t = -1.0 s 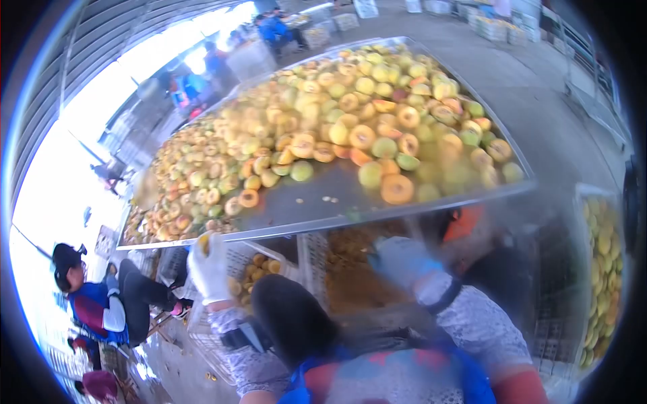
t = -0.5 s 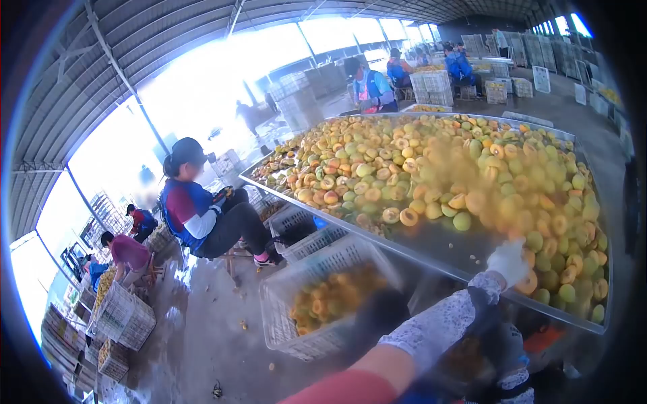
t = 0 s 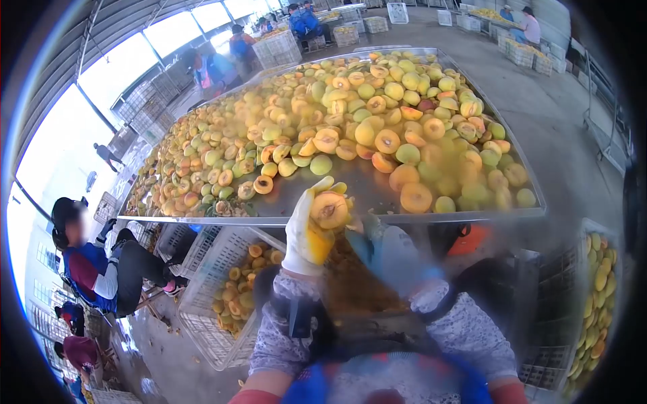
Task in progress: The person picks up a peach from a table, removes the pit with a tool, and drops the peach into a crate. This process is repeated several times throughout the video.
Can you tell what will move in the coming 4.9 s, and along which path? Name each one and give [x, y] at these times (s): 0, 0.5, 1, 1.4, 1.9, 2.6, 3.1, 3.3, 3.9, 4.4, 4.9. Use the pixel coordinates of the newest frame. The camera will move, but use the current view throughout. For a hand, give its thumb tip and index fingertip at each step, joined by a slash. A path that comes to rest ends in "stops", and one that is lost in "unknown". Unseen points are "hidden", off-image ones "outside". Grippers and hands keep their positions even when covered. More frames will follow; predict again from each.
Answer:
yellow peach half: [330, 209] [323, 225] [319, 225] [321, 226] [322, 234] [318, 237] [320, 236] [329, 239] [319, 237] hidden hidden
small metal pitting tool: [356, 224] [337, 237] [336, 241] [335, 243] [333, 247] [330, 248] [329, 251] [334, 257] [337, 267] [380, 244] [376, 237]
left hand: [334, 204]/[332, 181] [306, 201]/[326, 199] [297, 208]/[316, 212] [299, 208]/[314, 210] [304, 204]/[329, 214] [300, 208]/[322, 215] [305, 209]/[326, 218] [322, 211]/[338, 227] [293, 207]/[305, 218] [223, 219]/[223, 213] [429, 197]/[415, 171]
right hand: [356, 234]/[363, 226] [337, 245]/[344, 238] [337, 252]/[338, 238] [348, 249]/[338, 235] [344, 260]/[328, 241] [325, 257]/[334, 251] [324, 256]/[324, 265] [326, 261]/[331, 271] [331, 277]/[343, 285] [382, 249]/[391, 248] [402, 262]/[409, 259]

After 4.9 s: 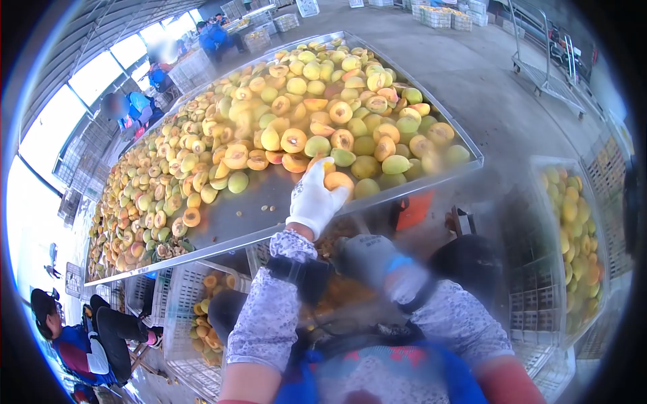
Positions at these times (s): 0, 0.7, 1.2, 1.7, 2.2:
large orange peach half: [339, 185] [267, 224] [261, 239] stops
small metal pitting tool: [300, 241] [284, 232] [282, 246] [270, 253] [262, 253]
left hand: [343, 185]/[324, 163] [228, 213]/[262, 198] [237, 221]/[261, 214] [225, 227]/[254, 217] [234, 220]/[264, 221]
right hand: [335, 258]/[344, 252] [282, 243]/[291, 234] [283, 251]/[289, 245] [265, 259]/[266, 272] [268, 267]/[284, 291]

